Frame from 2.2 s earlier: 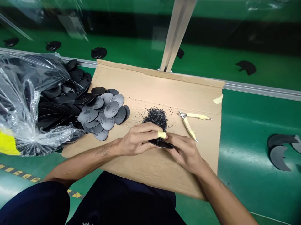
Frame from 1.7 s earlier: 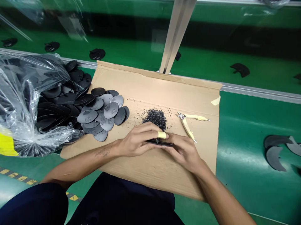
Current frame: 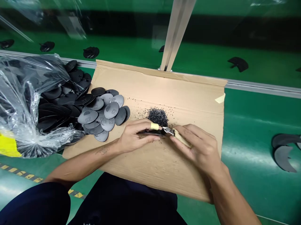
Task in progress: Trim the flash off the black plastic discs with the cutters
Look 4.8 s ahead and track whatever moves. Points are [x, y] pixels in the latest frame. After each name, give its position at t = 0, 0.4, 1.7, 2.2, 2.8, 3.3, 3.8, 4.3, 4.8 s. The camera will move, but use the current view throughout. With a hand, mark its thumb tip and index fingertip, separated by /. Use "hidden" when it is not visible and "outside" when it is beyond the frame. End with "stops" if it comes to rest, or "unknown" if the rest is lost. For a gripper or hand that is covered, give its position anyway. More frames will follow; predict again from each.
yellow-handled cutters: [176, 134] [174, 136] [178, 137] [178, 137] [179, 138] [177, 133] [184, 125] [189, 121] [193, 119]
stack of black plastic discs: [156, 132] [154, 134] [161, 137] [161, 137] [161, 137] [160, 135] [161, 136] [162, 143] [166, 139]
left hand: [161, 138]/[162, 129] [158, 134]/[160, 129] [153, 132]/[164, 128] [155, 134]/[165, 129] [157, 137]/[165, 132] [157, 137]/[165, 131] [151, 130]/[165, 128] [153, 132]/[166, 134] [157, 135]/[171, 129]
right hand: [172, 136]/[171, 127] [170, 138]/[168, 128] [175, 134]/[170, 126] [175, 134]/[170, 126] [178, 133]/[170, 128] [179, 131]/[171, 127] [180, 125]/[180, 118] [183, 123]/[184, 114] [176, 138]/[170, 135]

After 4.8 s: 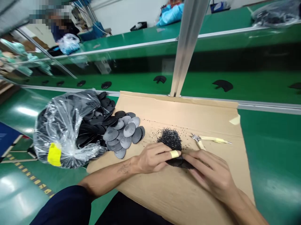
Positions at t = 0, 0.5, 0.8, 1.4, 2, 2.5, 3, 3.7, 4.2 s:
stack of black plastic discs: [178, 161] [172, 162] [147, 98] [133, 89] stops
stack of black plastic discs: [160, 79] [160, 79] [160, 79] [161, 81] [170, 153] [177, 146] [168, 153] [165, 151] [167, 153]
left hand: [168, 156]/[181, 151] [171, 154]/[171, 156] [147, 95]/[148, 96] [158, 84]/[158, 81] [167, 139]/[171, 137] [134, 137]/[138, 131] [166, 145]/[158, 144] [164, 148]/[162, 144] [166, 151]/[164, 146]
right hand: [187, 161]/[181, 157] [187, 157]/[180, 154] [192, 150]/[188, 148] [199, 149]/[195, 151] [178, 153]/[180, 133] [170, 140]/[171, 132] [169, 150]/[168, 144] [164, 151]/[170, 151] [168, 151]/[170, 149]

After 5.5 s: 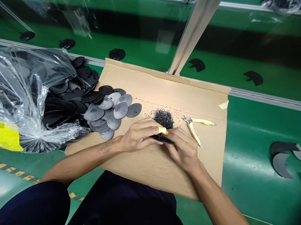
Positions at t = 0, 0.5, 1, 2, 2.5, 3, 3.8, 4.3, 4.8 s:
yellow-handled cutters: [193, 125] [193, 125] [193, 125] [195, 125] [185, 132] [179, 136] [179, 133] [180, 136] [190, 140]
stack of black plastic discs: [162, 139] [162, 142] [161, 141] [156, 132] [154, 129] [158, 130] [158, 132] [159, 131] [159, 134]
left hand: [164, 140]/[168, 135] [164, 142]/[168, 136] [164, 149]/[169, 137] [162, 134]/[164, 126] [163, 133]/[163, 125] [163, 135]/[163, 127] [163, 137]/[166, 128] [160, 132]/[159, 126] [157, 130]/[164, 130]
right hand: [164, 138]/[158, 132] [165, 140]/[157, 135] [164, 140]/[158, 137] [186, 133]/[193, 117] [181, 134]/[177, 121] [173, 138]/[173, 125] [173, 135]/[172, 125] [171, 137]/[172, 129] [179, 137]/[177, 130]

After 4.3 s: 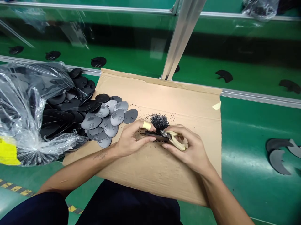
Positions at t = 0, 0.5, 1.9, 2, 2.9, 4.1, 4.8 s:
yellow-handled cutters: [174, 139] [183, 142] [172, 141] [171, 141] [172, 136] [196, 121] [190, 123]
stack of black plastic discs: [154, 136] [154, 138] [156, 142] [156, 142] [154, 137] [128, 61] [128, 61]
stack of black plastic discs: [177, 69] [177, 69] [177, 69] [177, 69] [177, 69] [157, 63] [176, 134]
left hand: [155, 136]/[154, 130] [153, 134]/[159, 134] [157, 142]/[161, 136] [157, 142]/[161, 136] [157, 139]/[157, 133] [155, 62]/[152, 61] [133, 115]/[133, 119]
right hand: [166, 140]/[167, 132] [173, 140]/[171, 133] [171, 136]/[168, 132] [170, 136]/[168, 131] [171, 135]/[168, 128] [189, 123]/[185, 117] [166, 134]/[163, 124]

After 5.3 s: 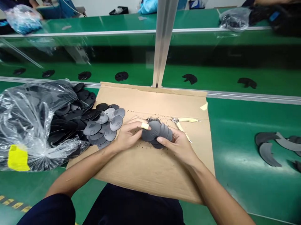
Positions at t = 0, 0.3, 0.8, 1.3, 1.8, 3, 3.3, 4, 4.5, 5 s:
yellow-handled cutters: [181, 124] [181, 124] [181, 124] [181, 124] [181, 124] [181, 124] [181, 124] [181, 124] [179, 123] [174, 125]
stack of black plastic discs: [159, 134] [157, 136] [155, 136] [154, 135] [152, 136] [148, 142] [147, 143] [148, 140] [141, 135] [139, 133]
left hand: [145, 127]/[150, 130] [146, 132]/[153, 132] [143, 130]/[151, 131] [148, 135]/[149, 126] [151, 136]/[152, 129] [150, 142]/[155, 136] [151, 143]/[154, 137] [152, 145]/[154, 136] [149, 138]/[151, 130] [148, 137]/[150, 130]
right hand: [156, 137]/[155, 132] [154, 137]/[153, 132] [154, 135]/[155, 135] [152, 136]/[155, 135] [154, 137]/[156, 140] [154, 143]/[147, 141] [154, 143]/[147, 141] [155, 143]/[148, 137] [176, 125]/[178, 118] [171, 126]/[165, 120]

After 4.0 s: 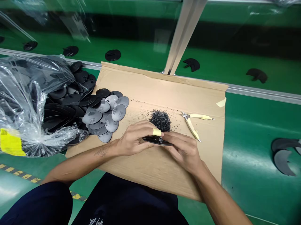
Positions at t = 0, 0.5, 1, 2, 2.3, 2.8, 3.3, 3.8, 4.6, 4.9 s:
yellow-handled cutters: [191, 120] [192, 121] [190, 125] [175, 139] [175, 139] [174, 135] [174, 134] [175, 140] [174, 137] [173, 137]
stack of black plastic discs: [158, 141] [150, 133] [148, 131] [154, 135] [155, 135] [153, 134] [152, 130] [155, 132] [156, 136] [156, 135]
left hand: [161, 145]/[164, 135] [157, 136]/[161, 128] [157, 136]/[160, 127] [156, 138]/[161, 129] [157, 139]/[161, 130] [158, 140]/[160, 129] [156, 133]/[159, 126] [153, 133]/[157, 128] [153, 134]/[157, 131] [155, 137]/[157, 131]
right hand: [163, 142]/[156, 135] [187, 123]/[191, 115] [186, 125]/[179, 117] [169, 138]/[166, 129] [169, 138]/[166, 129] [169, 136]/[166, 127] [169, 136]/[167, 126] [169, 137]/[166, 131] [171, 133]/[168, 127] [171, 132]/[168, 128]

